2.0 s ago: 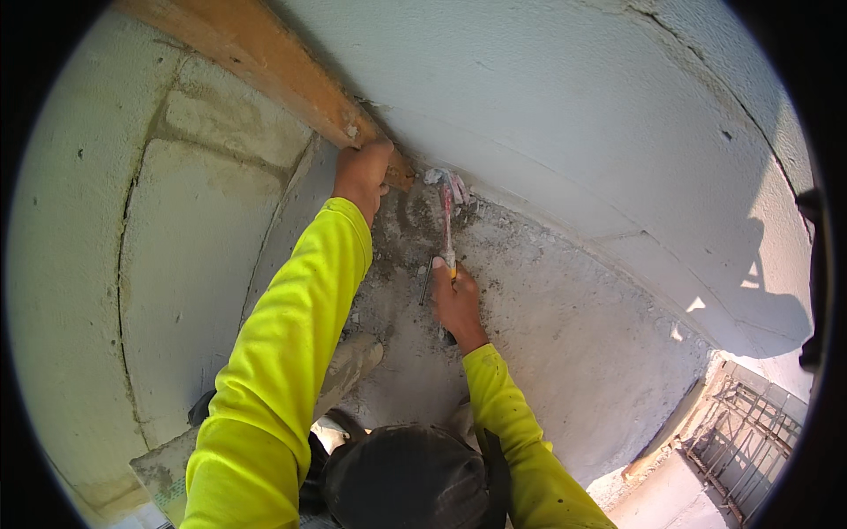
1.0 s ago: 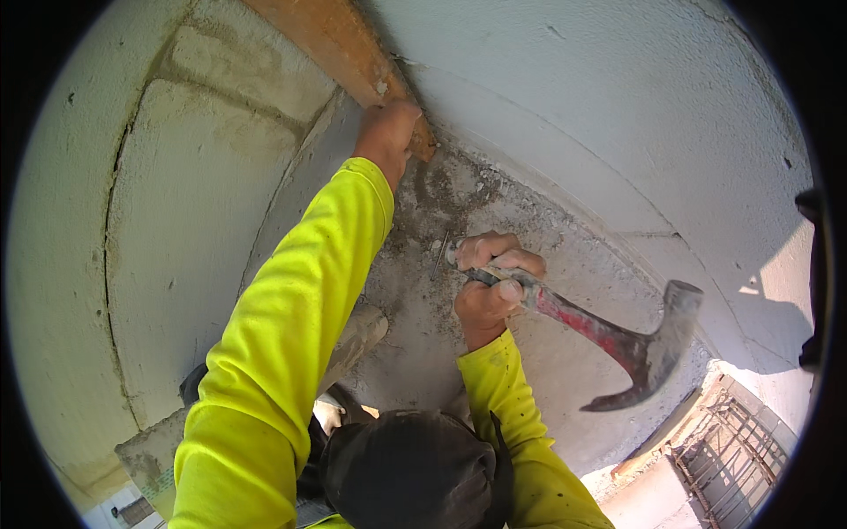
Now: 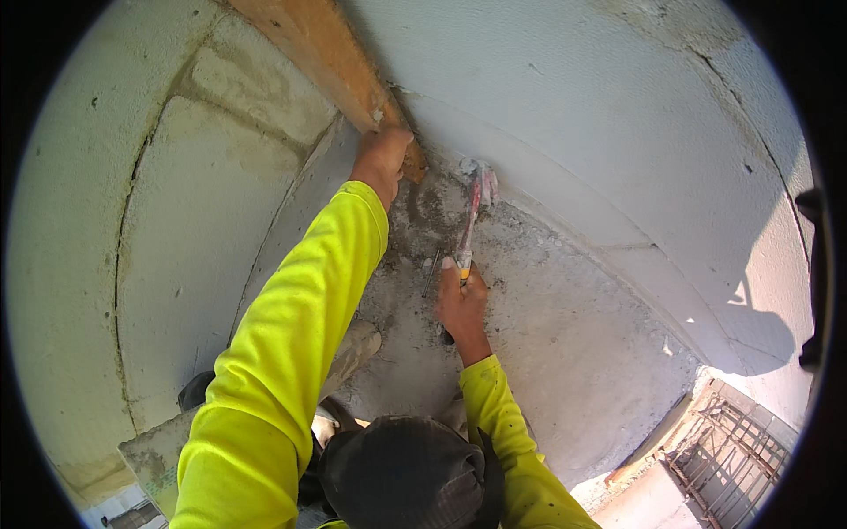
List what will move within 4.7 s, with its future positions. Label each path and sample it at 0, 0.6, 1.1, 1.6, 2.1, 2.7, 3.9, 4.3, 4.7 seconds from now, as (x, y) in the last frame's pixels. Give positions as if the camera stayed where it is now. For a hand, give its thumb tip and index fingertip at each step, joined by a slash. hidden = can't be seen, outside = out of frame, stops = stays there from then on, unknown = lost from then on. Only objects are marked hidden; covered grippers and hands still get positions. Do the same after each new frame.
claw hammer with red and yellow handle: (471, 218) (542, 293) (453, 221) (518, 298) (505, 277) (459, 200) (468, 221) (483, 242) (524, 317)
left hand: (406, 125)/(400, 128) (402, 134)/(401, 136) (401, 127)/(398, 129) (401, 132)/(370, 130) (373, 106)/(337, 76) (275, 87)/(256, 62) (301, 45)/(271, 38) (293, 54)/(271, 52) (423, 304)/(422, 290)
right hand: (449, 260)/(450, 273) (446, 261)/(441, 266) (434, 255)/(434, 269) (511, 329)/(523, 331) (499, 318)/(507, 323) (435, 232)/(448, 212) (434, 254)/(427, 265) (462, 278)/(466, 286) (517, 361)/(541, 345)

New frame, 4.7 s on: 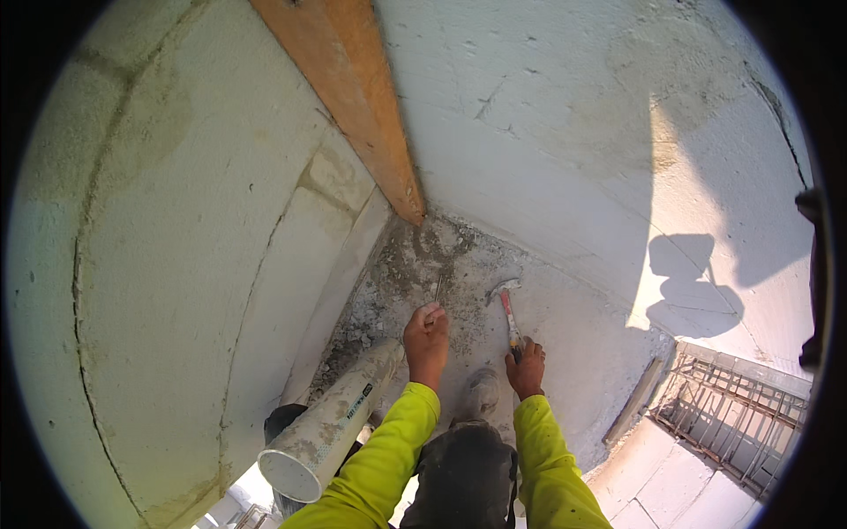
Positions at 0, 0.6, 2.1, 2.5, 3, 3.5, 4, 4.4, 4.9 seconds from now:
claw hammer with red and yellow handle: (510, 317) (516, 339) stops
tape measure: hidden hidden (164, 424) (203, 405) (179, 423) hidden hidden hidden hidden
left hand: (441, 315)/(437, 306) outside (190, 459)/(186, 453) (212, 408)/(206, 403) (189, 424)/(185, 419) unknown
right hand: (509, 352)/(526, 337) (531, 480)/(556, 422) unknown

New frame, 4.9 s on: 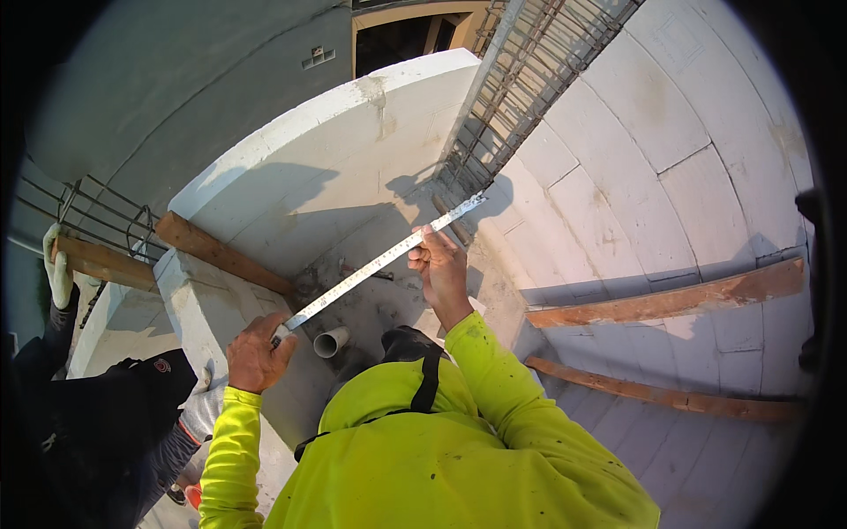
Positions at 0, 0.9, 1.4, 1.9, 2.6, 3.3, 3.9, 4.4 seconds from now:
tape measure: (279, 335) (182, 344) (184, 345) (187, 345) (179, 334) (179, 342) (191, 354) (191, 354)
left hand: (285, 340)/(278, 319) (184, 361)/(183, 359) (193, 346)/(189, 347) (197, 345)/(187, 346) (191, 346)/(182, 343) (192, 356)/(186, 357) stops
right hand: (435, 224)/(421, 227) (499, 149)/(496, 152) (507, 144)/(505, 149) (510, 146)/(507, 150) (509, 154)/(507, 158) (507, 148)/(503, 152) (513, 143)/(511, 150) (513, 145)/(511, 152)

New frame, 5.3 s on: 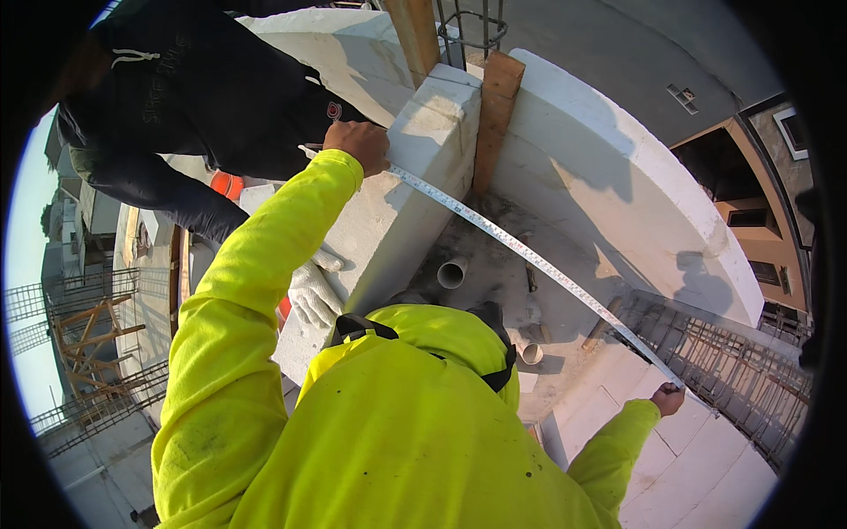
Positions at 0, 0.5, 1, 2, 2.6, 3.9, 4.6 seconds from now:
tape measure: (375, 157) (379, 156) (373, 158) (346, 221) (346, 224) (326, 219) hidden
left hand: (382, 161)/(374, 153) (383, 160)/(374, 152) (380, 164)/(378, 156) (364, 231)/(367, 219) (363, 234)/(367, 222) (344, 221)/(341, 218) (362, 375)/(355, 365)
right hand: (686, 386)/(680, 387) (688, 388)/(682, 388) (677, 396)/(672, 392) (486, 129)/(499, 135) (491, 129)/(493, 132) (508, 285)/(509, 287) (532, 309)/(544, 303)

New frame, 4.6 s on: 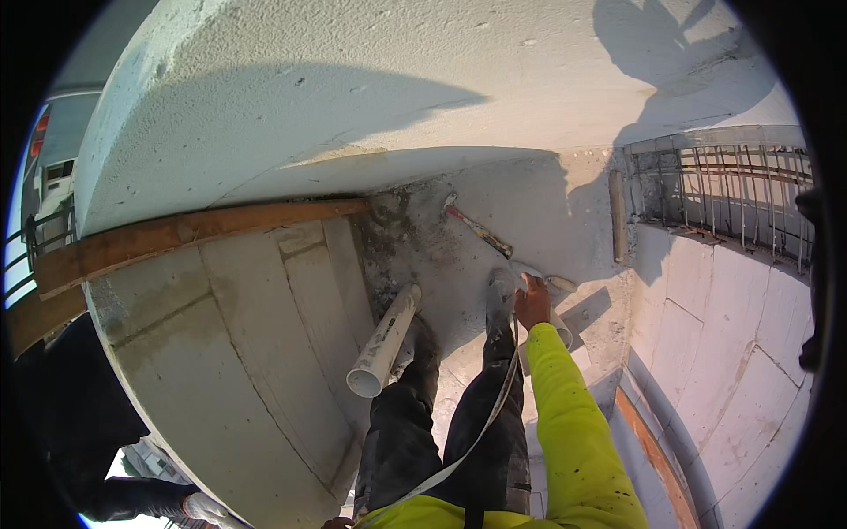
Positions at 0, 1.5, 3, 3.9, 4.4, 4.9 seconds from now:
claw hammer with red and yellow handle: (476, 227) (230, 288) (420, 234) (393, 222) (430, 229) (461, 229)
left hand: outside/(348, 523) (192, 412)/(136, 366) (159, 440)/(113, 383) (152, 417)/(112, 370) (151, 420)/(113, 372) (156, 446)/(115, 385)
right hand: (518, 291)/(528, 270) (228, 337)/(243, 340) (405, 263)/(414, 258) (391, 244)/(398, 240) (399, 243)/(405, 242) (457, 260)/(470, 246)

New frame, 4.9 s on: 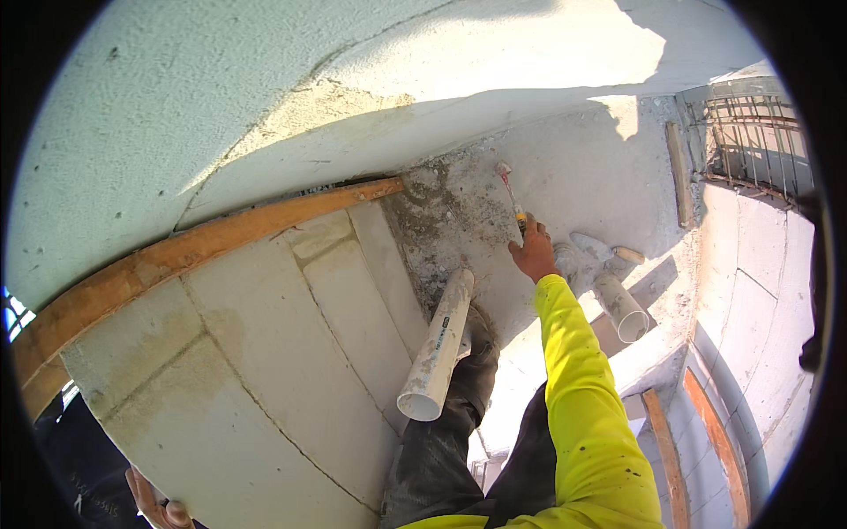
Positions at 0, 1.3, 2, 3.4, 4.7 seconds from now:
claw hammer with red and yellow handle: (513, 201) (537, 217) stops
tape measure: hidden outside outside (165, 403) outside
left hand: (177, 514)/(129, 442) outside (298, 524)/(305, 497) (158, 426)/(155, 411) outside
right hand: (512, 238)/(526, 220) outside unknown

